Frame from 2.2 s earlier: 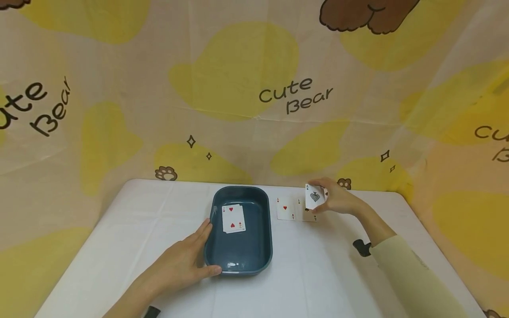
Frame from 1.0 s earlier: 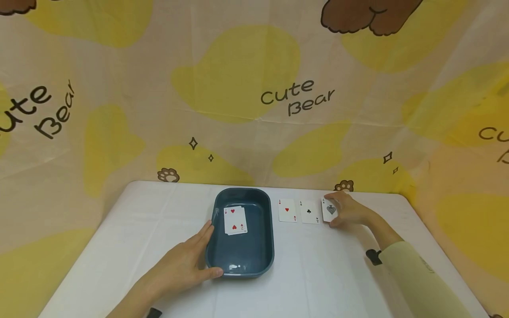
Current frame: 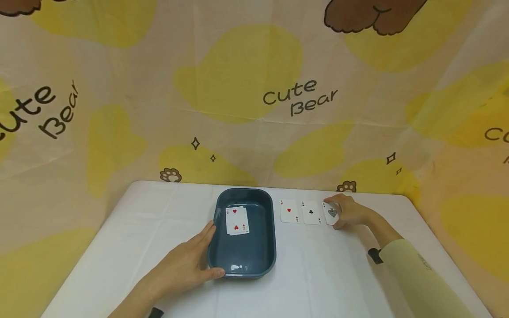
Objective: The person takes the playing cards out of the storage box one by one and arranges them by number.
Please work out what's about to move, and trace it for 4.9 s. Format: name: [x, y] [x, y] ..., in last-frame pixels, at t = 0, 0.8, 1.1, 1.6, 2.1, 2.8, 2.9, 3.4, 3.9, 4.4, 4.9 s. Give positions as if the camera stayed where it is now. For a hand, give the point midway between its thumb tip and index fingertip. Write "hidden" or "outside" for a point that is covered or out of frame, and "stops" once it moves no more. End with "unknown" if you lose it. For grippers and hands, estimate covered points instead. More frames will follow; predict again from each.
right hand: [326, 216] [328, 199] [325, 192] [311, 187] [291, 192] [265, 198] [262, 200] [249, 204] [236, 210] [227, 213] [229, 221]

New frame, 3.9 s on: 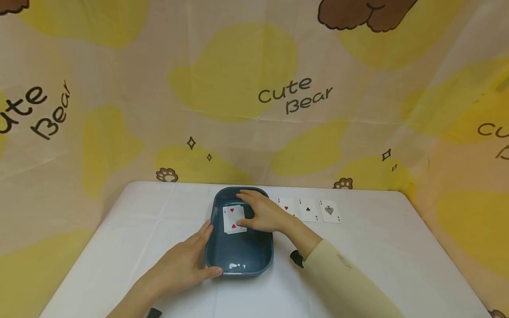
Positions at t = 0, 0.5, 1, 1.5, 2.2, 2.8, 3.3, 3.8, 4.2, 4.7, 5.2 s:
two of hearts card: [233, 219] [233, 219] [232, 219] [234, 220] [235, 221] [235, 221] [235, 221] [236, 218] [235, 217] [239, 215] [248, 214]
right hand: [233, 209] [224, 212] [226, 220] [227, 222] [228, 222] [229, 222] [228, 222] [227, 220] [226, 219] [230, 218] [239, 215]

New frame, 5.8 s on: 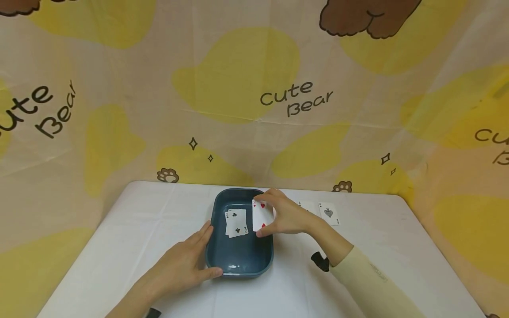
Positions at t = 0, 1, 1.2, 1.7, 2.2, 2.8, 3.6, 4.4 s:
two of hearts card: [262, 216] [287, 227] [288, 229] [290, 236] [289, 239] stops
right hand: [252, 216] [277, 227] [279, 230] [281, 238] [281, 241] [280, 242] [281, 225] [264, 219]

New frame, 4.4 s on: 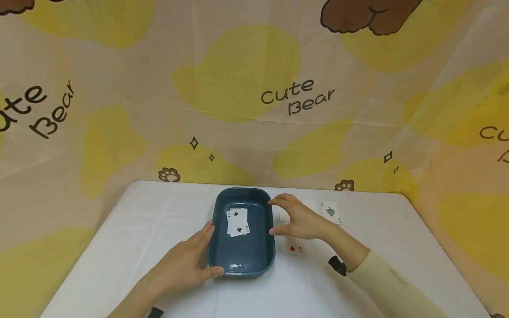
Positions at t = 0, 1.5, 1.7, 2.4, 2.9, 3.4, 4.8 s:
right hand: [266, 218] [231, 215] [230, 220] [230, 224] [230, 224] [229, 224] [230, 218]

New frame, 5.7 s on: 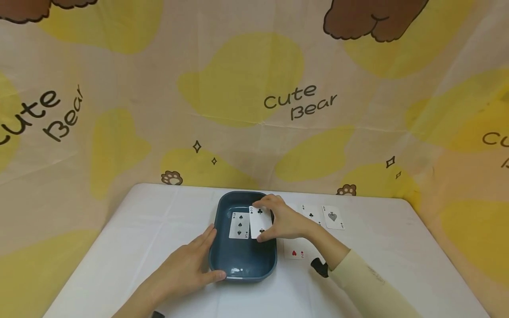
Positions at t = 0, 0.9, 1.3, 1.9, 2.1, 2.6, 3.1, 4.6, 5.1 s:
two of clubs card: [261, 222] [290, 223] [307, 226] [317, 239] [318, 241] stops
right hand: [252, 223] [281, 223] [298, 227] [310, 240] [311, 242] [310, 246] [309, 246] [290, 212] [273, 210]

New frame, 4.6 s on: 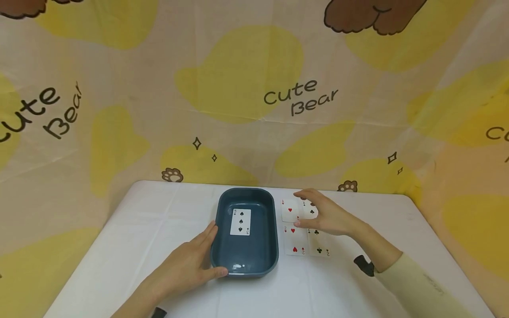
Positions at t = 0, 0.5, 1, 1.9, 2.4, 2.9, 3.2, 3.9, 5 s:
right hand: [291, 208] [274, 207] [257, 209] [233, 215] [231, 216] [233, 220] [234, 222] [232, 222] [237, 217]

